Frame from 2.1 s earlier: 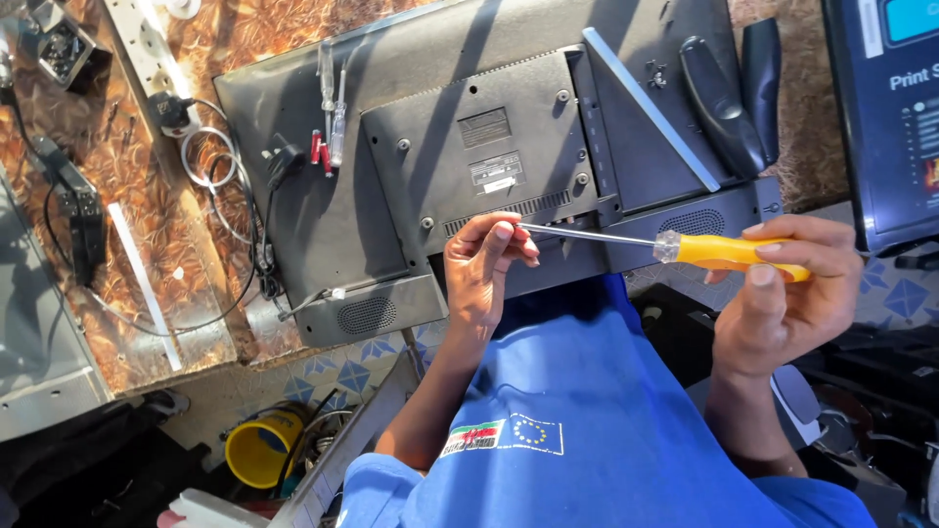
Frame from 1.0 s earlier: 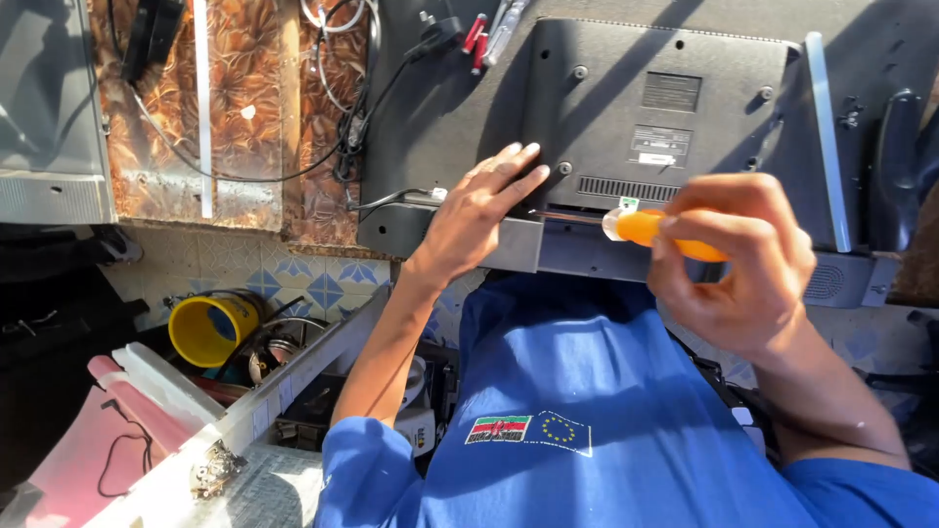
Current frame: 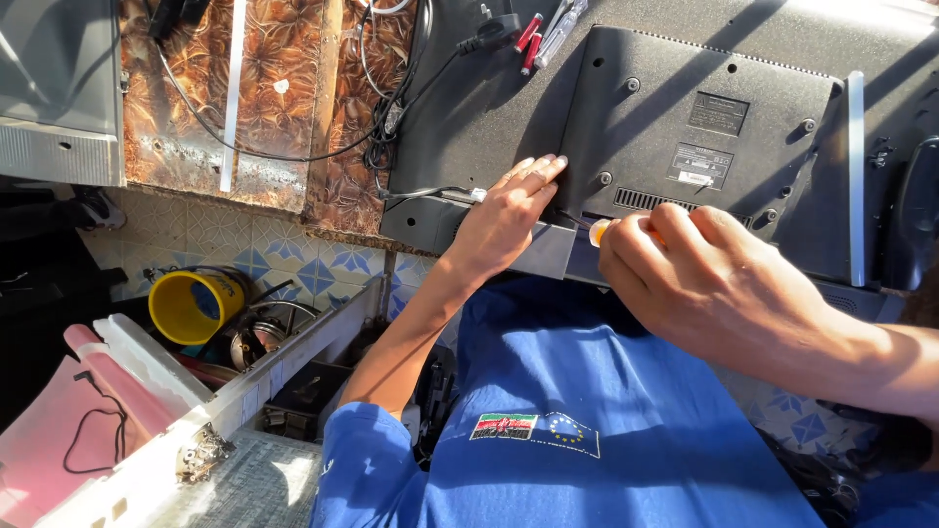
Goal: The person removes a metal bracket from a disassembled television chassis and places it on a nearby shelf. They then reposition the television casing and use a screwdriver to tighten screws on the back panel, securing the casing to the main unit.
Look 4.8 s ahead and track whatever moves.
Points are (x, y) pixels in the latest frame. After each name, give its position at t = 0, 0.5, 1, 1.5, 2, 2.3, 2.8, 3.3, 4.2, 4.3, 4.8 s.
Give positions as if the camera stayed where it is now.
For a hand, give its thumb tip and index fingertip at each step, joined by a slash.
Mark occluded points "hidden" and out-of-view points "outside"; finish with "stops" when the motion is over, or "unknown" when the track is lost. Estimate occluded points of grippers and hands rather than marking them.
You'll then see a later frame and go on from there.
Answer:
yellow-handled screwdriver: (600, 232) (600, 232) (607, 221) (620, 200) (685, 206) (709, 206) (717, 206) (714, 203) (686, 216) (685, 215) (649, 221)
left hand: (513, 203)/(560, 180) (516, 201)/(560, 180) (515, 200)/(557, 184) (512, 199)/(556, 184) (513, 200)/(557, 186) (559, 215)/(575, 186) (563, 214)/(567, 191) (557, 208)/(563, 190) (555, 206)/(555, 192) (557, 206)/(559, 193) (530, 198)/(549, 199)
right hand: (641, 234)/(634, 232) (623, 254)/(606, 251) (643, 244)/(591, 224) (635, 212)/(637, 188) (723, 220)/(709, 209) (769, 213)/(753, 196) (786, 214)/(776, 193) (778, 208)/(763, 191) (705, 228)/(726, 198) (704, 225)/(725, 204) (672, 221)/(664, 224)

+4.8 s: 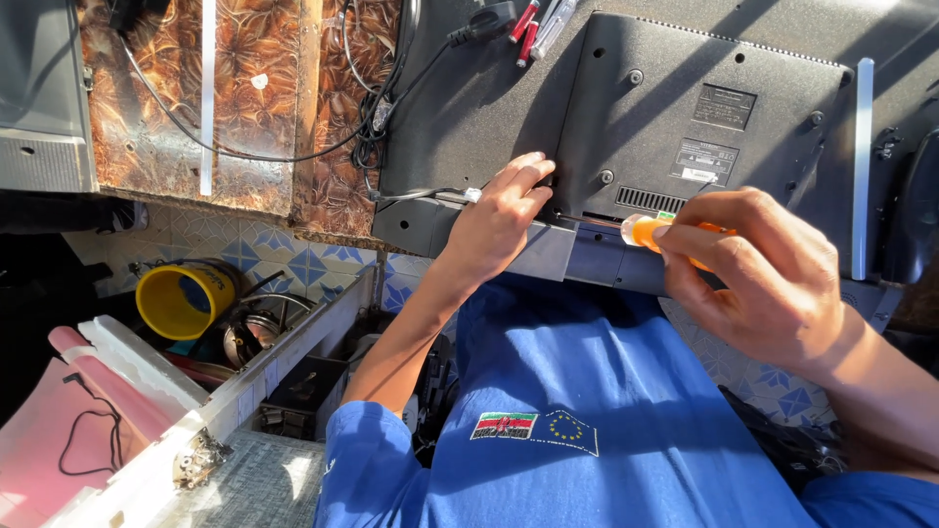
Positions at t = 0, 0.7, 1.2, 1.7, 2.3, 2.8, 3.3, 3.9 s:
yellow-handled screwdriver: (650, 232) (622, 240) (606, 242) (675, 236) (751, 257) hidden hidden hidden
small dark screw: hidden hidden hidden (561, 222) hidden hidden hidden (488, 134)
left hand: (524, 195)/(544, 197) (524, 199)/(539, 203) (521, 198)/(538, 204) (531, 196)/(559, 175) (560, 192)/(569, 163) (491, 128)/(502, 119) (452, 158)/(453, 152) (600, 225)/(616, 183)
right hand: (674, 231)/(667, 236) (641, 265)/(616, 242) (593, 290)/(590, 241) (706, 238)/(693, 239) (715, 214)/(705, 201) (638, 213)/(635, 194) stops

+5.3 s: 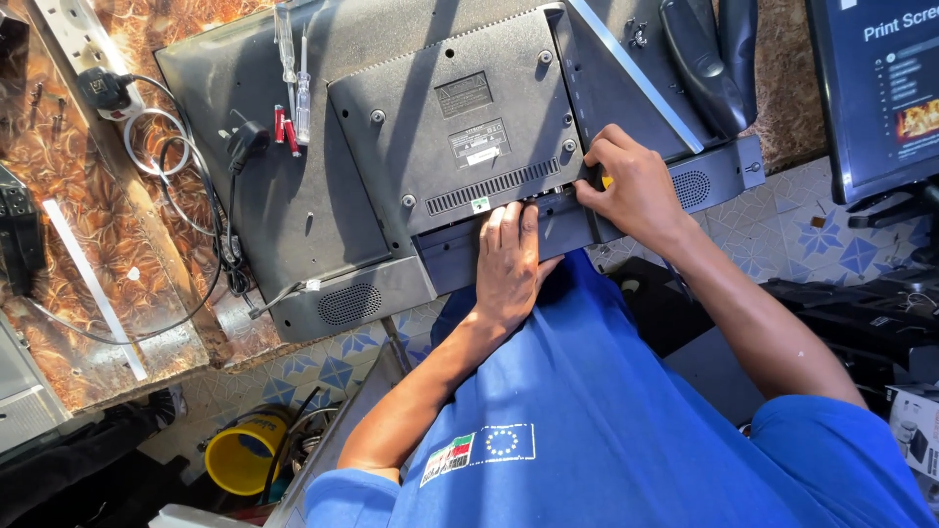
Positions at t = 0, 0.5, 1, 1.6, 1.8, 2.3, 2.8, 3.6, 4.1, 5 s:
yellow-handled screwdriver: (606, 179) (605, 173) (614, 172) (678, 201) (698, 186) (716, 176) (696, 204) (689, 182) (663, 157) (656, 151)
grey vented TV back cover: (458, 125) (455, 125) (457, 122) (474, 111) (485, 91) (556, 28) outside outside (442, 17) (465, 23)
black power cord with white connector: (235, 261) (235, 261) (235, 261) (235, 261) (235, 261) (234, 275) (224, 285) (346, 150) (326, 169) (365, 197)
left hand: (560, 257)/(532, 205) (553, 258)/(531, 205) (560, 257)/(541, 205) (521, 258)/(528, 237) (372, 324)/(390, 269) (247, 317)/(246, 292) (241, 298)/(223, 284) (336, 197)/(323, 158) (322, 204)/(299, 186) (352, 219)/(329, 205)
right hand: (581, 181)/(589, 164) (582, 183)/(586, 164) (584, 181)/(590, 162) (605, 161)/(615, 142) (625, 146)/(632, 125) (652, 110)/(657, 99) (641, 137)/(648, 124) (610, 125)/(623, 104) (595, 114)/(601, 88) (597, 108)/(606, 86)

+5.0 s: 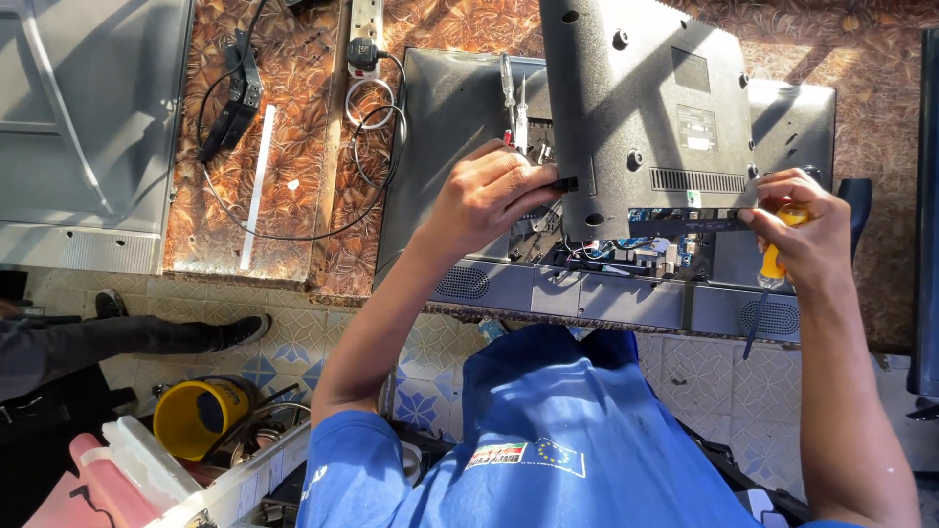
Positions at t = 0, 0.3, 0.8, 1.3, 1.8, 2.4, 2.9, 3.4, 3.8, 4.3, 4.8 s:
yellow-handled screwdriver: (773, 265) (776, 265) (787, 262) (808, 259) (814, 246) (782, 195) (758, 147) (754, 182) stops
grey vented TV back cover: (653, 117) (656, 115) (655, 119) (669, 114) (654, 120) (659, 94) (641, 92) (620, 93) (608, 107) (594, 116) (594, 123)
black power cord with white connector: (563, 185) (568, 184) (580, 183) hidden hidden hidden hidden hidden (618, 213) (585, 226) (575, 216)
left hand: (558, 191)/(560, 169) (561, 196)/(560, 173) (575, 193)/(583, 171) (589, 153)/(627, 150) (606, 143)/(643, 128) (571, 124)/(584, 105) (543, 129)/(575, 114) (536, 137)/(559, 120) (537, 154)/(561, 142) (538, 162)/(553, 151) (530, 164)/(550, 151)
right hand: (738, 213)/(750, 200) (742, 212)/(754, 200) (746, 216)/(756, 199) (760, 211)/(767, 198) (755, 193)/(761, 183) (794, 103)/(784, 128) (761, 172)/(752, 130) (698, 190)/(672, 200) (628, 207)/(602, 229) (595, 237)/(587, 236) (588, 225)/(583, 220)

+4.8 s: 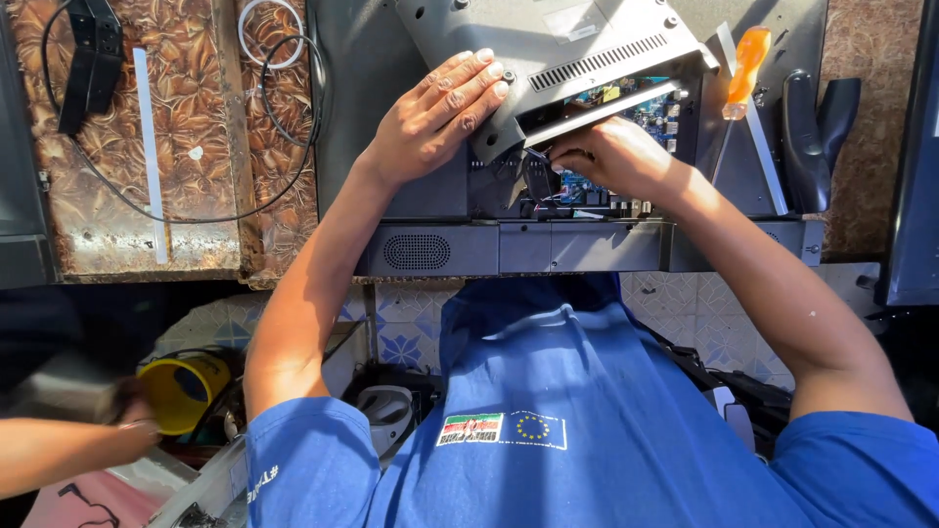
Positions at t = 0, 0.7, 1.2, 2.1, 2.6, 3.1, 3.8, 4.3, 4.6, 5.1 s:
grey vented TV back cover: (555, 47) (543, 47) (547, 43) (547, 45) (544, 43) (540, 48) (541, 31) (552, 31) stops
thin speaker wire with connector: (587, 214) (587, 214) (587, 214) (587, 214) (587, 214) (587, 214) (581, 215) (577, 215) (653, 185) (650, 163)
right hand: (555, 165)/(549, 159) (552, 159)/(555, 162) (554, 162)/(559, 165) (566, 179)/(554, 168) (574, 165)/(562, 165) (571, 179)/(553, 171) (512, 210)/(526, 211) (580, 232)/(596, 236) (662, 188)/(673, 159) (644, 168)/(648, 151)

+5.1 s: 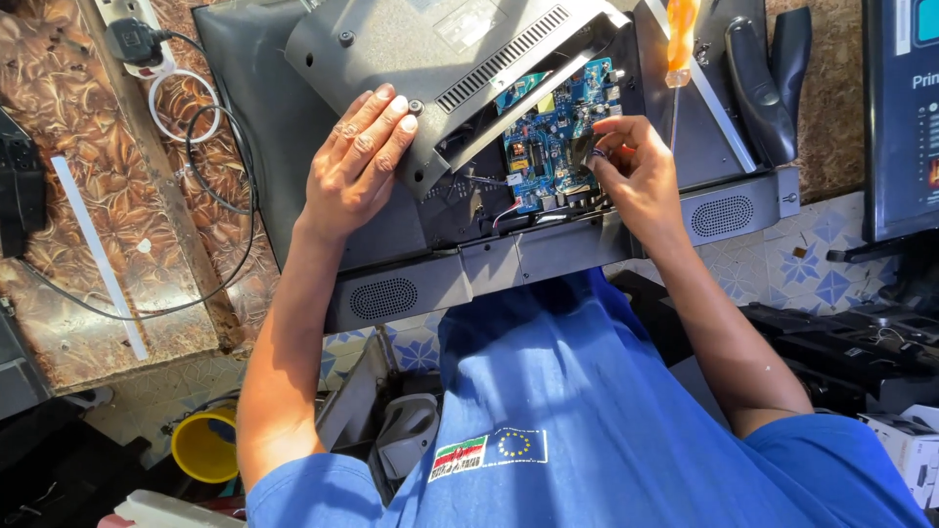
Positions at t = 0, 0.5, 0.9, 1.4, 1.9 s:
thin speaker wire with connector: (599, 155) (585, 171) (607, 173) (608, 188) (599, 186)
right hand: (594, 162)/(594, 144) (584, 168)/(587, 168) (606, 157)/(597, 140) (617, 182)/(610, 170) (603, 196)/(599, 165)

